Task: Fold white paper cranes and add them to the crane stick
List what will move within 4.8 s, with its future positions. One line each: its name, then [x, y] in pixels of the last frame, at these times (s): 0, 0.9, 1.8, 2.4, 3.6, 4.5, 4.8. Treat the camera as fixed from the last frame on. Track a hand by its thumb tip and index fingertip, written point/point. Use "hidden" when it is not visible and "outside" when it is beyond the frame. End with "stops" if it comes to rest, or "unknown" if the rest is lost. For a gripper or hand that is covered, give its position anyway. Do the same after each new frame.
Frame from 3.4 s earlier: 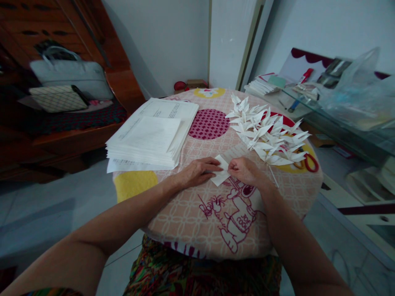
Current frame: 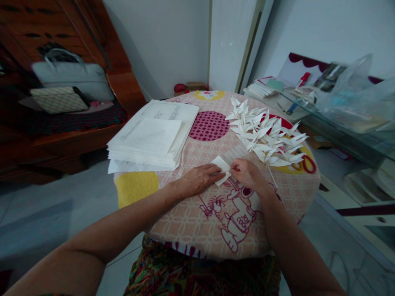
left hand: [213, 181]/[225, 176] [213, 180]/[225, 177] [201, 180]/[214, 181] [201, 181]/[214, 181] [215, 161]/[215, 157] [220, 169]/[218, 158] [221, 166]/[219, 155]
right hand: [232, 170]/[231, 171] [231, 167]/[228, 165] [218, 176]/[218, 171] [222, 174]/[223, 171] [231, 172]/[233, 171] [236, 155]/[234, 163] [228, 161]/[229, 162]

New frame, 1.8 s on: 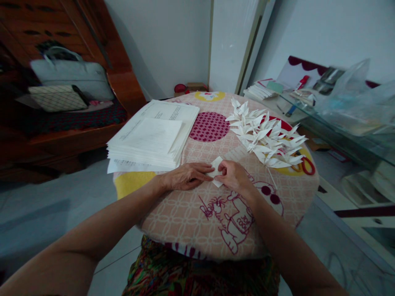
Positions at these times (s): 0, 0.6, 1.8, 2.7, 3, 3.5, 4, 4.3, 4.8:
small folded white origami paper: [217, 171] [218, 171] [218, 172] [221, 167] [222, 165] [222, 168] [221, 164] stops
left hand: [201, 181]/[214, 182] [201, 181]/[214, 182] [216, 162]/[215, 157] [220, 170]/[219, 159] [222, 167]/[220, 155] [224, 170]/[221, 158] [221, 165]/[219, 154] [222, 164]/[220, 155] [224, 168]/[224, 159]
right hand: [218, 177]/[218, 172] [222, 175]/[223, 172] [231, 173]/[233, 172] [237, 156]/[235, 164] [228, 162]/[230, 163] [235, 161]/[236, 163] [230, 160]/[232, 166] [226, 163]/[224, 163] [226, 159]/[225, 163]

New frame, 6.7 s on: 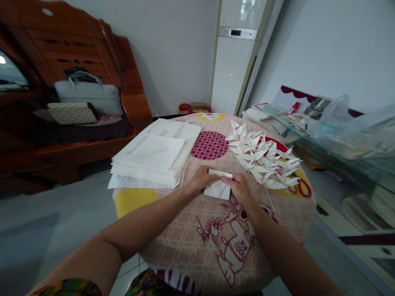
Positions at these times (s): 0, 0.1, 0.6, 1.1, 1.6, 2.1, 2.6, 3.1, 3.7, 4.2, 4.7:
small folded white origami paper: [218, 185] [219, 184] [225, 178] [224, 176] [220, 173] [219, 184] [214, 187] stops
left hand: [221, 178]/[220, 178] [219, 178]/[219, 178] [215, 174]/[214, 174] [223, 179]/[220, 180] [215, 173]/[212, 175] [213, 184]/[211, 186] unknown
right hand: [220, 178]/[219, 180] [221, 178]/[219, 180] [228, 173]/[228, 174] [227, 172]/[224, 176] [228, 175]/[230, 178] [227, 184]/[224, 188] [223, 196]/[220, 200] [220, 192]/[218, 196] [220, 188]/[215, 187] [220, 190]/[215, 187] [225, 190]/[219, 187]

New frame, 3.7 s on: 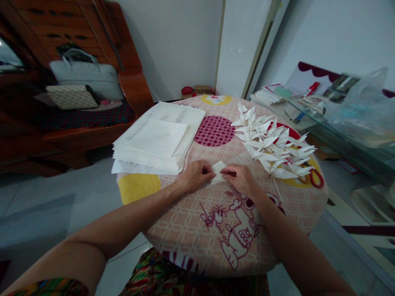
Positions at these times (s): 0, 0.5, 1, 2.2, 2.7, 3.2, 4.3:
left hand: [214, 175]/[211, 178] [213, 178]/[211, 179] [212, 178]/[211, 180] [211, 181]/[214, 183] [208, 190]/[217, 187] [205, 182]/[215, 185] [213, 187]/[224, 183]
right hand: [224, 176]/[219, 175] [224, 178]/[220, 174] [229, 178]/[223, 175] [229, 178]/[221, 180] [230, 177]/[221, 180] [230, 177]/[221, 180] [233, 177]/[232, 179]

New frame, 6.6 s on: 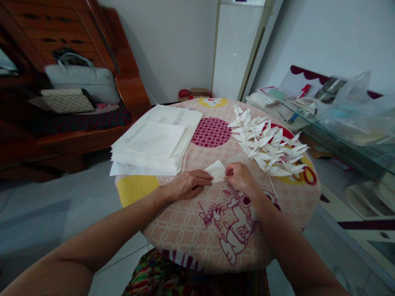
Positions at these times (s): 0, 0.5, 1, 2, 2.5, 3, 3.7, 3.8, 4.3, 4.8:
small folded white origami paper: [217, 172] [219, 171] [218, 173] [219, 174] [221, 174] [223, 178] [223, 171] [223, 171] [219, 175] [219, 175]
left hand: [202, 186]/[214, 186] [210, 183]/[211, 184] [210, 175]/[211, 164] [211, 173]/[212, 166] [212, 170]/[222, 164] [221, 168]/[229, 162] [223, 189]/[227, 180] [222, 189]/[227, 181] [204, 179]/[219, 181] unknown
right hand: [227, 178]/[226, 177] [226, 173]/[229, 175] [228, 177]/[229, 175] [225, 182]/[229, 186] [228, 170]/[231, 175] [233, 177]/[237, 185] [232, 175]/[237, 183] [232, 175]/[236, 183] [231, 175]/[220, 174] [228, 179]/[221, 182]

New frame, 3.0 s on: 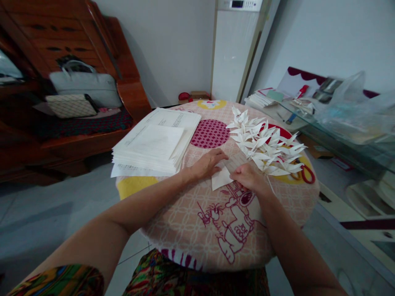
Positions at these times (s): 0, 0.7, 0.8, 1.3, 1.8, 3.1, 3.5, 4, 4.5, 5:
left hand: [219, 168]/[228, 162] [222, 189]/[226, 180] [221, 189]/[225, 181] [203, 179]/[218, 180] unknown
right hand: [231, 177]/[236, 184] [230, 175]/[235, 183] [231, 175]/[235, 182] [230, 175]/[219, 174] [227, 179]/[220, 182] [223, 177]/[222, 178] [225, 177]/[222, 178] [225, 178]/[223, 181] [224, 172]/[222, 176] [224, 172]/[222, 176]

